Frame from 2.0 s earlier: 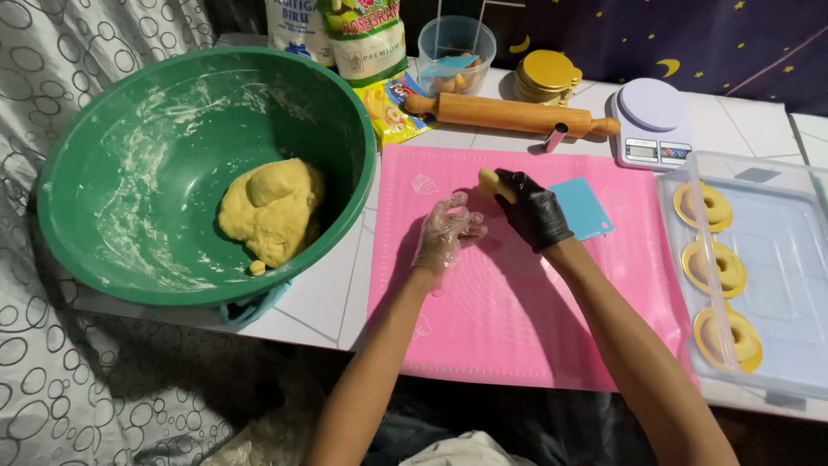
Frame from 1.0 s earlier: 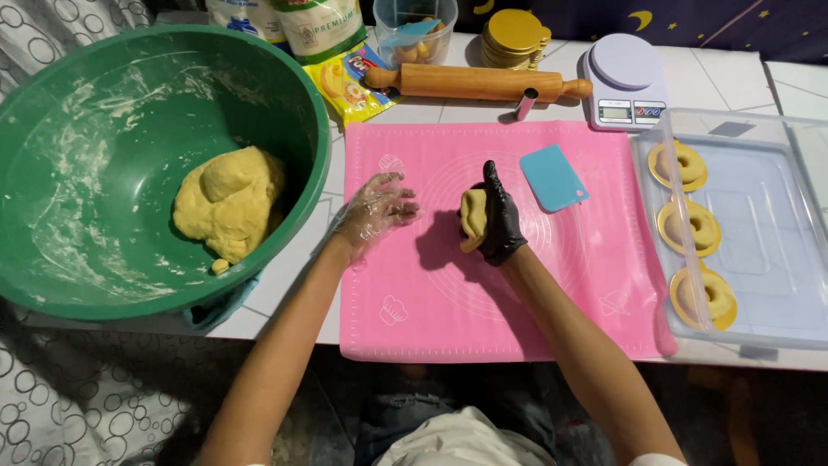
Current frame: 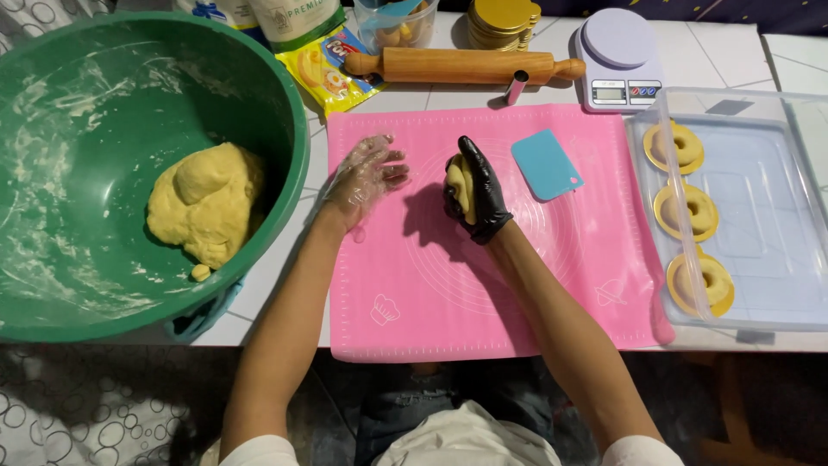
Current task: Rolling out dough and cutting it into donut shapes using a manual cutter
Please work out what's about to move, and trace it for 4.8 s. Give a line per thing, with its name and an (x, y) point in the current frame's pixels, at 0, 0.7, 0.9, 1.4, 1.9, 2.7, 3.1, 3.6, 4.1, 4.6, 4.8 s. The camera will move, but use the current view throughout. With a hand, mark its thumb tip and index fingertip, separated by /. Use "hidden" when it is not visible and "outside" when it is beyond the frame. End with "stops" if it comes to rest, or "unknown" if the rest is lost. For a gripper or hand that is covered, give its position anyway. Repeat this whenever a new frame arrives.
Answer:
small piece of yellow dough: (461, 185) (460, 180) (462, 187) (436, 196) (432, 180) (462, 187) stops
wooden rolling pin: (466, 66) (466, 66) (466, 66) (466, 66) (466, 66) (466, 66) (466, 66) (463, 63) (476, 48) (477, 100) (474, 150)
left hand: (386, 148)/(389, 139) (389, 148)/(394, 140) (389, 147)/(392, 138) (387, 146)/(388, 138) (380, 143)/(379, 136) (379, 140)/(378, 137) (379, 141)/(378, 136) (388, 137)/(388, 140) (391, 138)/(390, 139) (431, 152)/(411, 120) (438, 169)/(408, 121)
right hand: (464, 140)/(457, 187) (478, 147)/(458, 173) (470, 153)/(463, 186) (462, 142)/(458, 141) (410, 185)/(421, 172) (436, 110)/(437, 77) (419, 127)/(418, 104) (525, 80)/(526, 42) (528, 59)/(538, 21) (538, 118)/(546, 72) (532, 161)/(539, 120)

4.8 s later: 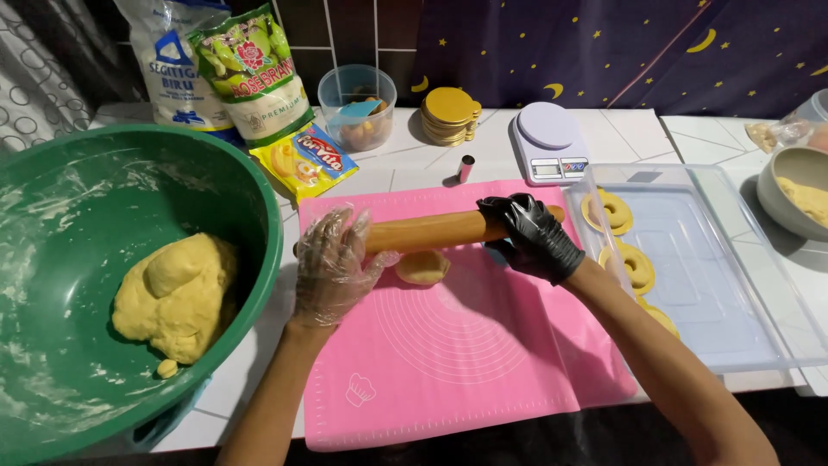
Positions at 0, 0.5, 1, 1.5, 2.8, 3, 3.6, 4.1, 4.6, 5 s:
wooden rolling pin: (430, 232) (422, 250) (425, 255) (421, 241) (423, 264) (423, 271) (426, 286) (420, 261) (421, 275) (421, 249)
left hand: (397, 252)/(367, 213) (394, 272)/(371, 229) (405, 292)/(374, 253) (380, 250)/(370, 246) (392, 261)/(365, 269) (400, 287)/(366, 265) (397, 326)/(375, 274) (390, 231)/(358, 272) (406, 312)/(368, 274) (407, 230)/(368, 264)
right hand: (482, 237)/(483, 203) (457, 263)/(472, 219) (463, 268)/(476, 233) (463, 240)/(483, 225) (460, 264)/(483, 251) (462, 275)/(482, 254) (471, 295)/(480, 255) (466, 263)/(478, 250) (456, 292)/(474, 256) (453, 239)/(478, 257)

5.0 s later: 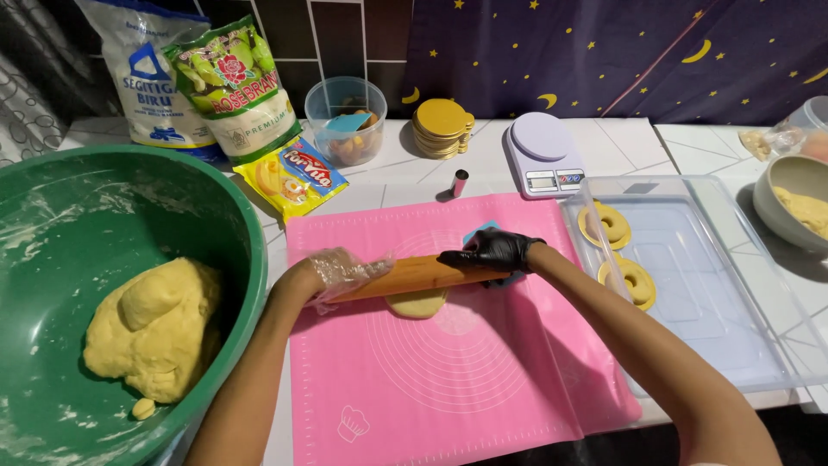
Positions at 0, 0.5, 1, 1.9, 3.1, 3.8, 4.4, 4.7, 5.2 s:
wooden rolling pin: (414, 274) (414, 286) (412, 277) (413, 283) (408, 268) (417, 304) (418, 322) (423, 340) (424, 367)
left hand: (399, 258)/(359, 291) (396, 313)/(353, 289) (410, 293)/(356, 277) (397, 304)/(364, 279) (382, 262)/(359, 261) (395, 315)/(377, 288) (418, 348)/(383, 306) (405, 353)/(381, 320) (399, 420)/(380, 373)
right hand: (448, 263)/(475, 281) (455, 287)/(464, 255) (439, 273)/(461, 258) (448, 284)/(455, 251) (433, 260)/(451, 254) (452, 309)/(453, 284) (444, 327)/(450, 291) (463, 335)/(462, 313) (473, 380)/(455, 341)

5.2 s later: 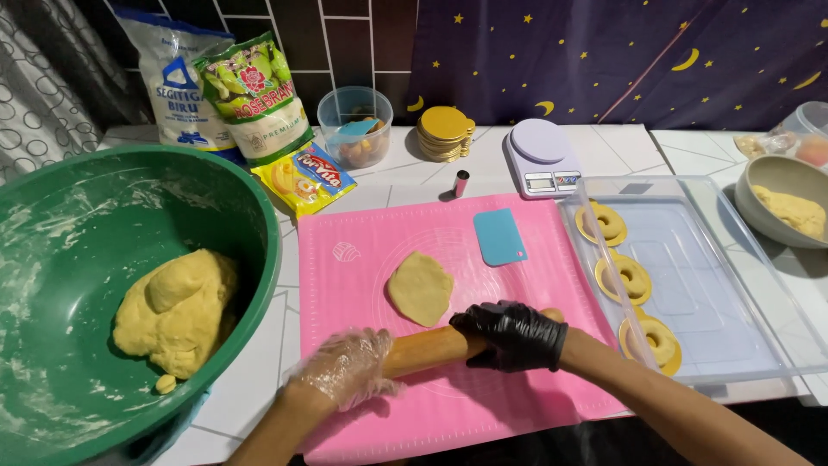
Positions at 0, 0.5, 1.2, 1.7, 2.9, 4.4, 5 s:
wooden rolling pin: (424, 349) (418, 299) (414, 282) (410, 264) (408, 250) (418, 280) (421, 308)
left hand: (400, 396)/(383, 354) (388, 321)/(377, 286) (404, 273)/(379, 282) (401, 235)/(380, 254) (377, 199)/(364, 209) (390, 264)/(374, 273) (394, 330)/(375, 297)
right hand: (471, 363)/(454, 325) (445, 306)/(449, 271) (429, 286)/(446, 265) (428, 254)/(448, 257) (428, 205)/(444, 227) (451, 261)/(458, 258) (467, 306)/(463, 287)

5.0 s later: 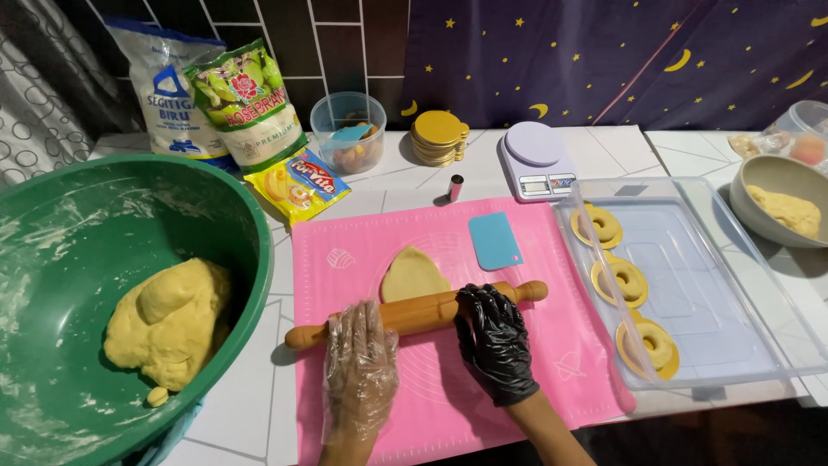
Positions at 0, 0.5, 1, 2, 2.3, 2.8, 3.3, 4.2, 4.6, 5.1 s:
small piece of yellow dough: (413, 277) (413, 277) (413, 277) (413, 277) (413, 277) (413, 277) (420, 291) (420, 302) (414, 264) (407, 246)
wooden rolling pin: (417, 315) (413, 283) (409, 256) (405, 242) (408, 253) (412, 270) (415, 288) (418, 307) (412, 267) (406, 247)
left hand: (390, 337)/(370, 304) (392, 263)/(358, 244) (382, 205)/(340, 186) (370, 186)/(329, 168) (379, 208)/(338, 188) (388, 250)/(356, 225) (392, 290)/(364, 262) (394, 329)/(367, 302) (387, 253)/(357, 233) (381, 213)/(358, 212)
right hand: (463, 311)/(459, 293) (431, 271)/(450, 236) (426, 217)/(452, 184) (426, 185)/(456, 156) (426, 211)/(455, 179) (443, 247)/(456, 215) (453, 282)/(463, 245) (473, 328)/(477, 288) (442, 251)/(453, 222) (436, 220)/(438, 197)

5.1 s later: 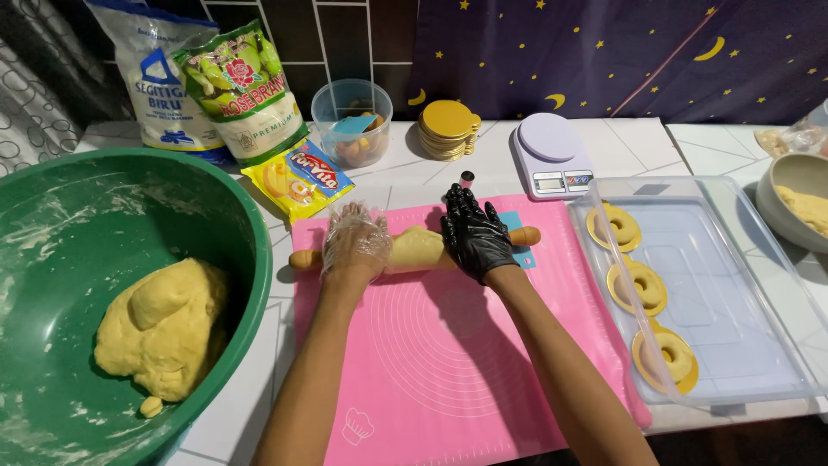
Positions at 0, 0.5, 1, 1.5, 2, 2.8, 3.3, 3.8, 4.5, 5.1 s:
small piece of yellow dough: (415, 251) (407, 257) (418, 282) (426, 278) (421, 287) stops
wooden rolling pin: (414, 250) (418, 250) (418, 251) (419, 250) (417, 250) (416, 232) (414, 218) (413, 254) (405, 252) (405, 249)
left hand: (388, 215)/(364, 212) (385, 221)/(366, 216) (385, 225)/(364, 224) (386, 223)/(366, 225) (386, 220)/(367, 220) (372, 256)/(346, 214) (365, 249)/(329, 208) (372, 274)/(336, 253) (366, 237)/(346, 255) (374, 230)/(361, 241)
right hand: (447, 222)/(449, 197) (420, 253)/(412, 233) (425, 326)/(422, 317) (402, 331)/(397, 292) (433, 267)/(433, 234) (480, 243)/(487, 203) (485, 216)/(495, 186) (489, 238)/(503, 229) (441, 240)/(460, 243) (446, 234)/(455, 234)

